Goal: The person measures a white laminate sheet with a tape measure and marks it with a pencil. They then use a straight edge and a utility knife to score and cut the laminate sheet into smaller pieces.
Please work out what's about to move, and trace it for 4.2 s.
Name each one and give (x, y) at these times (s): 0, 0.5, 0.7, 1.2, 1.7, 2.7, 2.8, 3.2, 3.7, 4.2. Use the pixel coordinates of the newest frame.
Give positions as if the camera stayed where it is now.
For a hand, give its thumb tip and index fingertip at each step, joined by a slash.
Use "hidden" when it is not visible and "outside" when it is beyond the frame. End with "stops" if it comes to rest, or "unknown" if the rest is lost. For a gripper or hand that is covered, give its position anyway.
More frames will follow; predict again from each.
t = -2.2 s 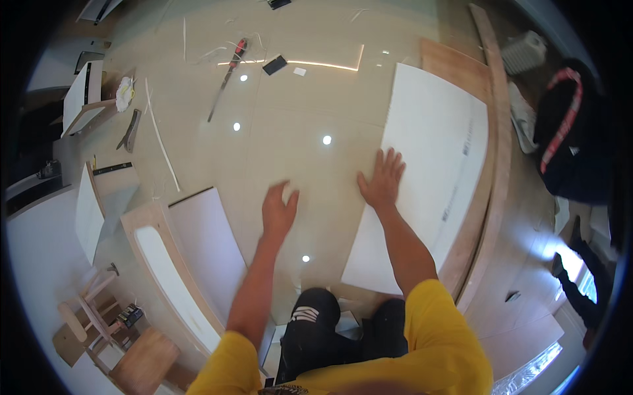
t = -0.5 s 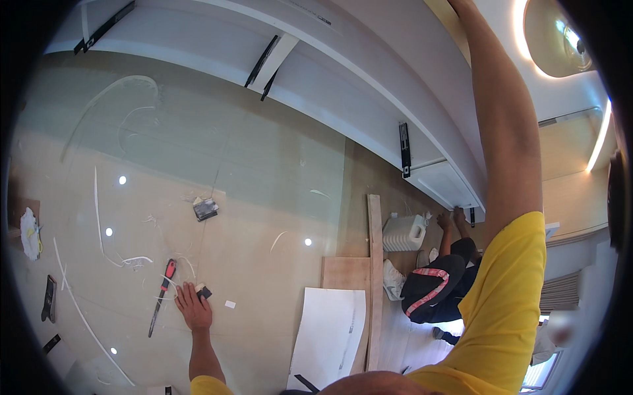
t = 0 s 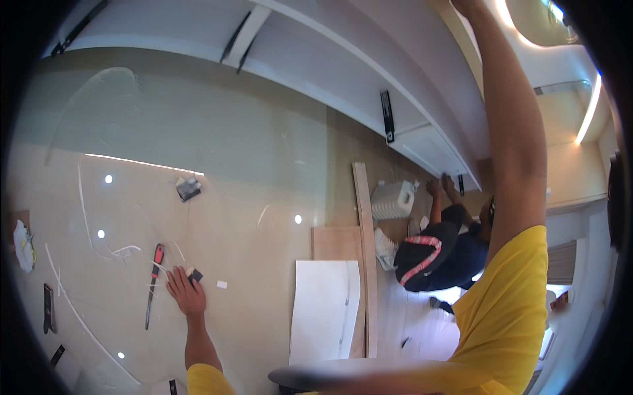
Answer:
black tape measure with green blade: hidden hidden (314, 255) (281, 333) (274, 330) outside outside outside outside outside
small black sanding block: (196, 276) (196, 276) (196, 276) (195, 274) (212, 303) (281, 390) stops
left hand: (193, 282)/(179, 269) (190, 279)/(178, 266) (191, 279)/(178, 266) (193, 274)/(177, 262) (209, 306)/(192, 294) outside outside outside outside outside

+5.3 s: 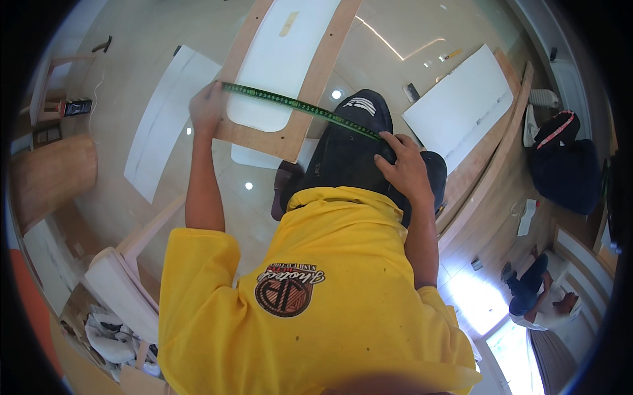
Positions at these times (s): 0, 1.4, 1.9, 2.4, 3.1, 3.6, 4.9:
black tape measure with green blade: (390, 147) (377, 149) (359, 144) (449, 220) (441, 231) (440, 173) (397, 111)
left hand: (218, 84)/(216, 83) (214, 86)/(213, 84) (251, 44)/(242, 35) (406, 146)/(402, 141) (408, 131)/(403, 137) (403, 168)/(400, 170) (336, 172)/(335, 162)
right hand: (381, 158)/(385, 134) (372, 160)/(379, 136) (360, 155)/(359, 132) (448, 216)/(449, 213) (443, 225)/(440, 222) (433, 176)/(436, 164) (388, 120)/(393, 98)

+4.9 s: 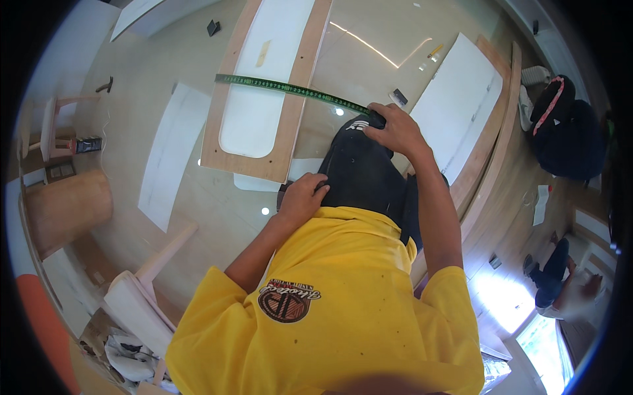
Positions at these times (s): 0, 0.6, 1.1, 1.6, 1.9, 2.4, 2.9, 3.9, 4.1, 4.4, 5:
black tape measure with green blade: (377, 119) (376, 115) (373, 112) (374, 114) (373, 115) (374, 114) (414, 146) (380, 121) (362, 123) (371, 124) (399, 135)
yellow pencil: (435, 51) (435, 51) (435, 51) (435, 51) (435, 51) (435, 51) (435, 51) (435, 51) (435, 51) (419, 55) (418, 131)
left hand: (326, 188)/(325, 179) (347, 185)/(344, 175) (364, 182)/(362, 174) (364, 178)/(362, 173) (364, 177)/(362, 172) (364, 174)/(361, 171) (391, 180)/(385, 180) (384, 103)/(383, 110) (369, 111)/(348, 106) (379, 125)/(369, 117) (412, 143)/(409, 128)
right hand: (369, 130)/(373, 108) (371, 126)/(371, 104) (370, 124)/(369, 103) (368, 126)/(371, 102) (369, 127)/(372, 103) (369, 126)/(372, 103) (412, 140)/(410, 134) (419, 105)/(418, 104) (426, 61)/(432, 63) (412, 62)/(417, 61) (402, 137)/(399, 140)

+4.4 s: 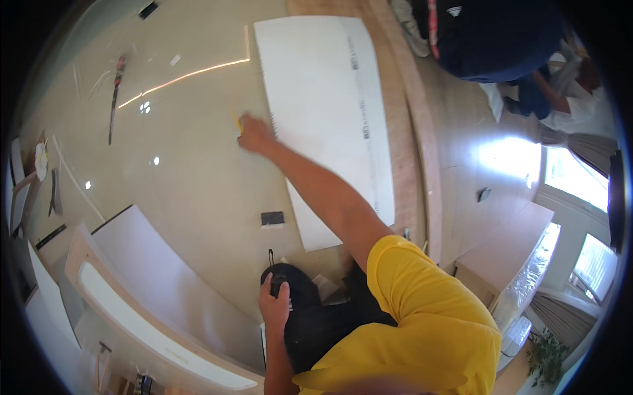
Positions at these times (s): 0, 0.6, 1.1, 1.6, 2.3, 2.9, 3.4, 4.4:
black tape measure with green blade: (278, 286) (308, 271) (296, 267) (250, 253) (273, 241) (296, 240) (303, 238) (305, 238)
yellow pencil: (239, 125) (320, 247) (412, 218) (391, 202) (400, 194) (417, 211) (409, 199) (387, 201)
left hand: (284, 284)/(270, 274) (325, 273)/(309, 249) (305, 266)/(300, 251) (261, 254)/(257, 247) (286, 240)/(282, 234) (304, 239)/(298, 235) (316, 238)/(297, 242) (316, 237)/(301, 237)
right hand: (243, 138)/(245, 124) (311, 264)/(311, 260) (391, 224)/(389, 219) (374, 211)/(384, 206) (388, 202)/(392, 203) (403, 211)/(408, 206) (396, 205)/(399, 203) (379, 210)/(380, 193)

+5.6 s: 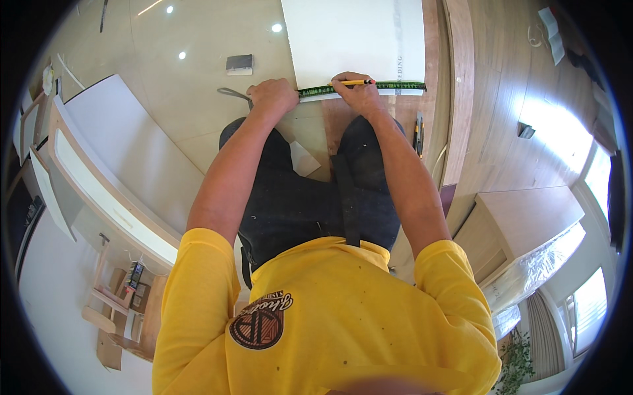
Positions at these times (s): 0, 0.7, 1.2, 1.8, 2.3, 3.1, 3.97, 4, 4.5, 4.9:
yellow pencil: (355, 82) (354, 82) (402, 94) (434, 112) (372, 93) (349, 91) stops
right hand: (334, 86)/(336, 87) (334, 84)/(334, 87) (395, 79)/(395, 72) (433, 100)/(436, 94) (355, 89)/(351, 92) (334, 91)/(335, 91) (337, 94)/(338, 93) (335, 97)/(336, 95) (334, 92)/(334, 90) (333, 91)/(333, 88)

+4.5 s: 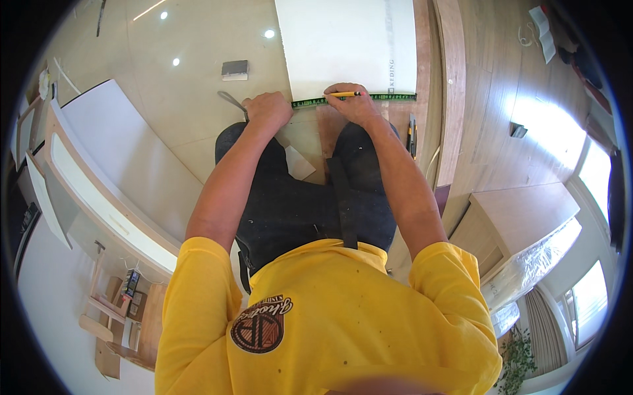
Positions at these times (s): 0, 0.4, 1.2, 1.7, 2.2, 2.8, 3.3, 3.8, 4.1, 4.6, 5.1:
black tape measure with green blade: (278, 107) (279, 106) (279, 107) (279, 106) (279, 106) (278, 106) (274, 119) (183, 68) outside outside outside
yellow pencil: (342, 94) (343, 92) (344, 93) (343, 93) (343, 93) (341, 93) (393, 41) (381, 6) (378, 11) (373, 20) outside
left hand: (289, 107)/(276, 108) (288, 108)/(279, 108) (287, 107)/(276, 110) (288, 107)/(276, 109) (288, 108)/(276, 109) (288, 108)/(276, 110) (288, 116)/(280, 120) (195, 52)/(198, 62) outside outside outside
right hand: (328, 97)/(328, 95) (327, 95)/(327, 93) (329, 96)/(330, 95) (327, 96)/(328, 95) (327, 97)/(327, 97) (327, 99)/(327, 97) (380, 26)/(387, 17) (367, 4)/outside (364, 10)/outside (360, 18)/(378, 3) unknown

